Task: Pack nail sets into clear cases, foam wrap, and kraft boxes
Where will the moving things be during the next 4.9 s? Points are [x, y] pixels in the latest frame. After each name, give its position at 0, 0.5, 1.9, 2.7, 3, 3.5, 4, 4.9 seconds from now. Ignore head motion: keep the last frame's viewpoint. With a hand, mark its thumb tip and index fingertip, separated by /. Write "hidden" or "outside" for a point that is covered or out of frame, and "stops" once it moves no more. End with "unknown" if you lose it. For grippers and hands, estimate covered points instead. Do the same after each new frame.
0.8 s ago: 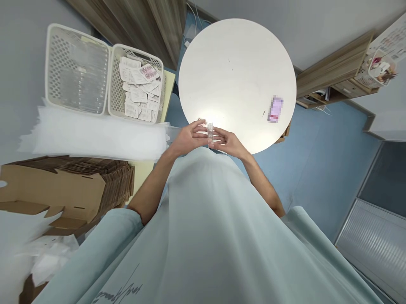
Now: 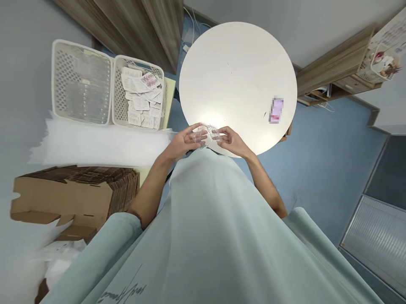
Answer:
clear plastic hinged case: [207, 136] [208, 129] [186, 136] [206, 136] [205, 137] [202, 138] [205, 139] [205, 139]
card of pink press-on nails: hidden hidden [213, 127] [207, 144] [205, 146] [202, 146] [204, 149] [205, 143]
left hand: [205, 145]/[204, 124] [206, 139]/[204, 123] [186, 137]/[186, 133] [200, 134]/[203, 128] [199, 135]/[201, 130] [196, 136]/[199, 129] [199, 139]/[201, 131] [197, 123]/[204, 125]
right hand: [214, 142]/[215, 134] [210, 123]/[211, 122] [216, 126]/[220, 125] [211, 141]/[212, 139] [211, 142]/[210, 140] [206, 138]/[208, 137] [211, 116]/[210, 123] [211, 142]/[207, 136]

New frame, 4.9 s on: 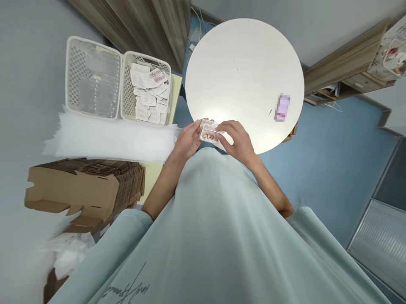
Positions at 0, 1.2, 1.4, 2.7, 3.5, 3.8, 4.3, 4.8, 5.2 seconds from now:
white foam wrap sheet: [115, 138] [115, 138] [115, 138] [115, 138] [115, 138] [115, 138] [115, 138] [125, 142] [168, 139]
left hand: [202, 117]/[209, 119] [207, 132]/[202, 120] [205, 132]/[203, 122] [198, 133]/[200, 127] [153, 140]/[144, 136] [150, 145]/[151, 143] [146, 144]/[147, 143] [162, 150]/[162, 149] [197, 138]/[200, 141]
right hand: [216, 135]/[212, 129] [218, 132]/[219, 130] [215, 130]/[216, 129] [212, 131]/[213, 130] [158, 144]/[158, 144] [157, 144]/[157, 143] [155, 142]/[157, 140] [160, 134]/[164, 123] [212, 119]/[211, 111]

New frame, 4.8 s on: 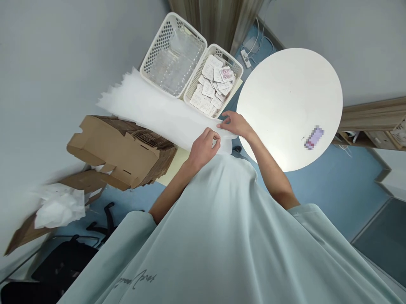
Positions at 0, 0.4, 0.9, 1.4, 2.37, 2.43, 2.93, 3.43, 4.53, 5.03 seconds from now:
clear plastic hinged case: [247, 133] [247, 133] [247, 133] [247, 133] [260, 137] [261, 138] [262, 139] [256, 142] hidden hidden
card of pink press-on nails: [247, 133] [247, 133] [247, 133] [247, 133] [261, 138] [261, 139] [263, 140] hidden hidden hidden
white foam wrap sheet: [174, 120] [217, 132] [269, 135] [265, 134] [269, 132] [269, 132] [267, 129] [260, 123] stops
left hand: [216, 141]/[218, 141] [252, 142]/[252, 145] [270, 141]/[270, 143] [255, 143]/[257, 142] [258, 142]/[261, 133] [259, 143]/[262, 134] [265, 143]/[263, 135] [257, 137]/[254, 138] [252, 136]/[251, 138] [261, 145]/[263, 139]
right hand: [216, 125]/[220, 116] [268, 130]/[268, 122] [287, 148]/[285, 148] [276, 150]/[274, 147] [275, 149]/[276, 147] [275, 148]/[276, 147] [270, 146]/[270, 148] [255, 145]/[254, 146] [261, 139]/[262, 141] [261, 139]/[262, 141]

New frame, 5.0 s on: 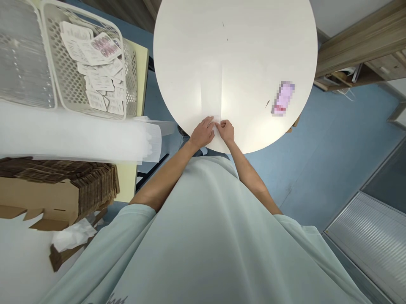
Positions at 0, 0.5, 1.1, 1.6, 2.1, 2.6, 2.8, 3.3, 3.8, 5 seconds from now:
white foam wrap sheet: [211, 100] [212, 100] [207, 101] [206, 98] [206, 94] [208, 106] [208, 114] [208, 109] [208, 105] [206, 118]
left hand: [214, 131]/[218, 122] [208, 133]/[215, 121] [207, 128]/[210, 120] [203, 115]/[202, 115] [210, 110]/[211, 104] [207, 129]/[211, 116] [208, 140]/[210, 124] [204, 120]/[201, 121] [206, 114]/[208, 104] [205, 121]/[207, 118]
right hand: [216, 122]/[219, 124] [217, 122]/[220, 124] [219, 126]/[215, 118] [215, 113]/[215, 113] [210, 110]/[205, 106] [212, 130]/[207, 119] [212, 137]/[208, 126] [212, 115]/[213, 114] [211, 113]/[206, 105] [215, 122]/[207, 115]

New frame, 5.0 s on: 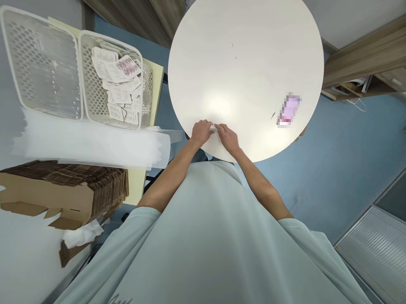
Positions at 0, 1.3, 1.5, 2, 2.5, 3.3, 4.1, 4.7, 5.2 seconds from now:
white foam wrap sheet: [213, 127] [195, 114] [187, 108] [186, 112] stops
kraft cardboard folding box: [47, 200] [47, 200] [47, 200] [47, 200] [47, 200] [44, 203] [54, 197] [22, 217] outside
left hand: [212, 131]/[213, 127] [192, 121]/[191, 114] [182, 116]/[182, 111] [184, 134]/[184, 127] [188, 157]/[188, 150] [93, 201]/[86, 195] [89, 199]/[97, 191] [35, 231]/[41, 215] outside
right hand: [221, 132]/[214, 125] [199, 121]/[202, 121] [191, 116]/[193, 115] [205, 132]/[207, 130] [216, 145]/[217, 143] [137, 196]/[149, 184] [108, 199]/[105, 190] [115, 197]/[111, 190] [13, 255]/[65, 202]

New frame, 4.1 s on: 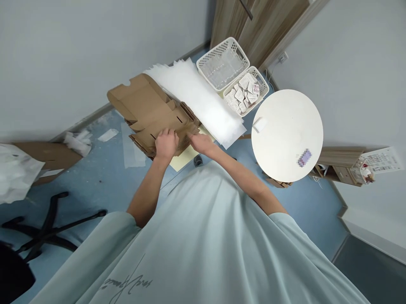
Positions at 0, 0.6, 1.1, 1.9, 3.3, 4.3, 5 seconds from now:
kraft cardboard folding box: [147, 117] [150, 112] [240, 71] [285, 142] [270, 144] stops
left hand: [175, 134]/[179, 134] [168, 126]/[173, 119] [239, 115]/[247, 104] [272, 153]/[276, 154] [256, 146]/[260, 139] [258, 140]/[256, 136] [261, 145]/[259, 146]
right hand: [192, 142]/[188, 136] [196, 145]/[189, 139] [278, 119]/[267, 117] [293, 157]/[289, 161] [265, 158]/[276, 145] stops

